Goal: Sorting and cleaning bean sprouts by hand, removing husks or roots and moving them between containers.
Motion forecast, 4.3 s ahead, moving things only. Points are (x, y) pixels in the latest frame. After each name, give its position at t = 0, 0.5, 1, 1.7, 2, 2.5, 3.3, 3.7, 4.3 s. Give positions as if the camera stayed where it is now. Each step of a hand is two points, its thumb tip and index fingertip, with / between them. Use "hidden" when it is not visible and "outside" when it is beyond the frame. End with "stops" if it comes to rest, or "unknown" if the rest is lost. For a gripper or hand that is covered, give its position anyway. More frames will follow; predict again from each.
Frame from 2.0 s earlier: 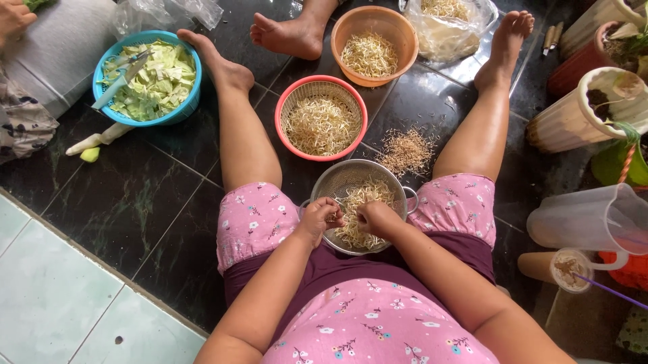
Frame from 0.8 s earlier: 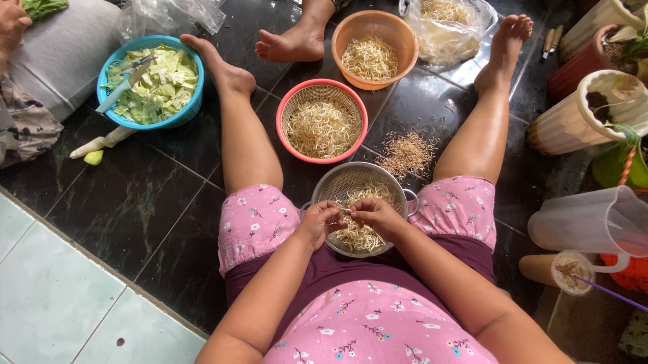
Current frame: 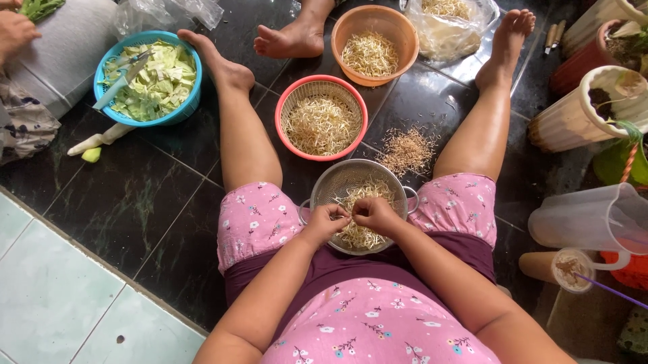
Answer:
bean sprout: hidden hidden hidden (351, 212) (350, 212) (337, 223) hidden hidden hidden
left hand: (350, 222)/(349, 216) (336, 209)/(336, 210) (340, 214)/(340, 212) (350, 214)/(350, 212) (349, 215)/(347, 215) (341, 214)/(340, 211) (349, 214)/(347, 210) (353, 221)/(350, 217) (345, 212)/(345, 212)
right hand: (355, 222)/(354, 219) (365, 209)/(365, 207) (366, 222)/(368, 217) (354, 213)/(357, 213) (351, 215)/(352, 212) (363, 211)/(359, 205) (352, 220)/(353, 215) (350, 216)/(352, 216) (378, 169)/(380, 171)

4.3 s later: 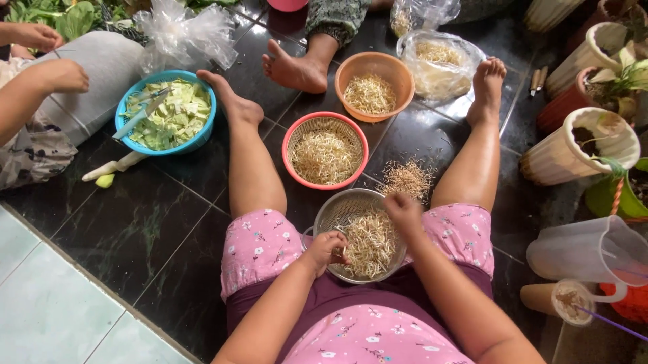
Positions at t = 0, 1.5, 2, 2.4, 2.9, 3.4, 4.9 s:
bean sprout: hidden hidden hidden hidden (388, 237) (391, 235) (354, 246)
left hand: (346, 243)/(347, 243) (340, 233)/(342, 235) (337, 230)/(340, 232) (339, 227)/(340, 231) (342, 231)/(341, 232) (342, 234)/(341, 233) (352, 250)/(353, 247)
right hand: (379, 202)/(381, 203) (368, 225)/(365, 216) (372, 240)/(365, 227) (395, 242)/(381, 234) (384, 241)/(384, 236) (383, 242)/(385, 239) (357, 246)/(357, 246)

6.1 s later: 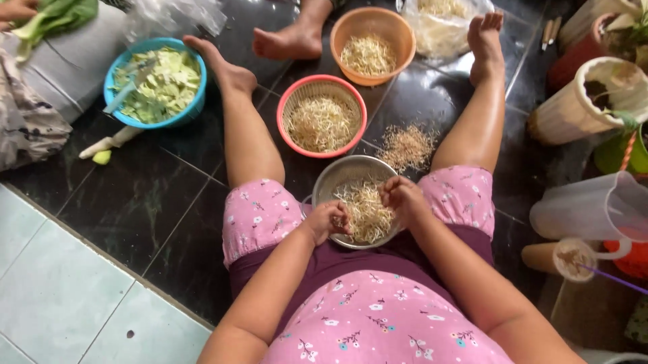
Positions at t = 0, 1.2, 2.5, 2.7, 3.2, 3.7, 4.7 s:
right hand: (391, 191)/(387, 186) (376, 199)/(376, 197) (359, 206)/(357, 208) (357, 214)/(357, 213) (355, 213)/(356, 212) (356, 214)/(356, 212) (374, 226)/(375, 218)

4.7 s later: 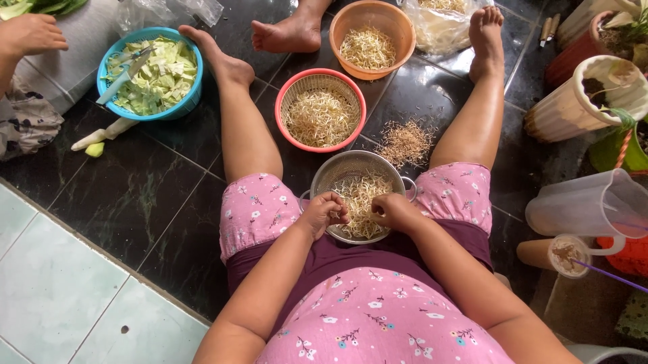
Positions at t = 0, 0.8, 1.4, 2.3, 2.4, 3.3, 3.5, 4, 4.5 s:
left hand: (340, 208)/(340, 203) (347, 210)/(352, 204) (351, 211)/(352, 204) (356, 216)/(353, 210) (355, 215)/(353, 210) (346, 206)/(347, 204) (345, 206)/(347, 204) (345, 214)/(349, 209) (354, 213)/(350, 210)
right hand: (373, 220)/(374, 212) (369, 211)/(369, 208) (374, 203)/(374, 200) (357, 212)/(358, 210) (356, 211)/(358, 208) (355, 218)/(351, 215) (350, 218)/(350, 213) (354, 217)/(357, 211) (356, 217)/(352, 208)

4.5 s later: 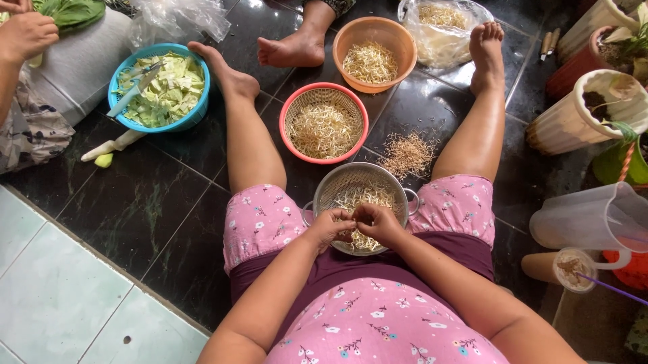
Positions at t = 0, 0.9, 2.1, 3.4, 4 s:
left hand: (356, 224)/(352, 221) (352, 226)/(352, 222) (352, 217)/(351, 213) (354, 224)/(353, 217) (343, 216)/(343, 215)
right hand: (358, 227)/(355, 218) (358, 226)/(356, 213) (370, 209)/(369, 209) (356, 221)/(357, 219) (376, 206)/(373, 202)

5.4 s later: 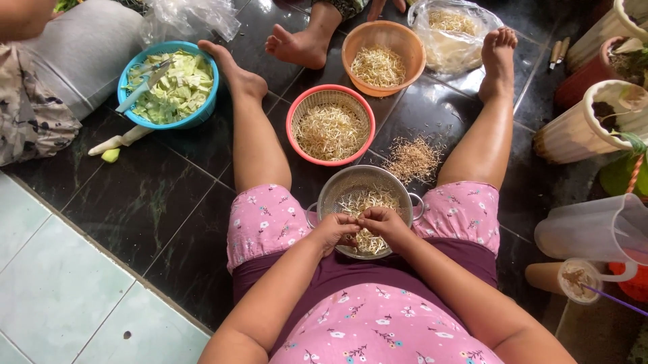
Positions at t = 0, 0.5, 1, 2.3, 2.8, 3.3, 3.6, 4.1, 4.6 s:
left hand: (362, 228)/(359, 224) (360, 219)/(357, 216) (361, 221)/(358, 216) (347, 215)/(350, 218) (352, 221)/(354, 217) (364, 227)/(362, 218) (360, 226)/(357, 220) stops
right hand: (358, 222)/(359, 221) (362, 219)/(362, 221) (360, 222)/(363, 224) (374, 225)/(372, 221) (372, 226)/(371, 221) (364, 227)/(367, 229) (364, 224)/(364, 222) (363, 229)/(361, 227) (361, 223)/(361, 222)

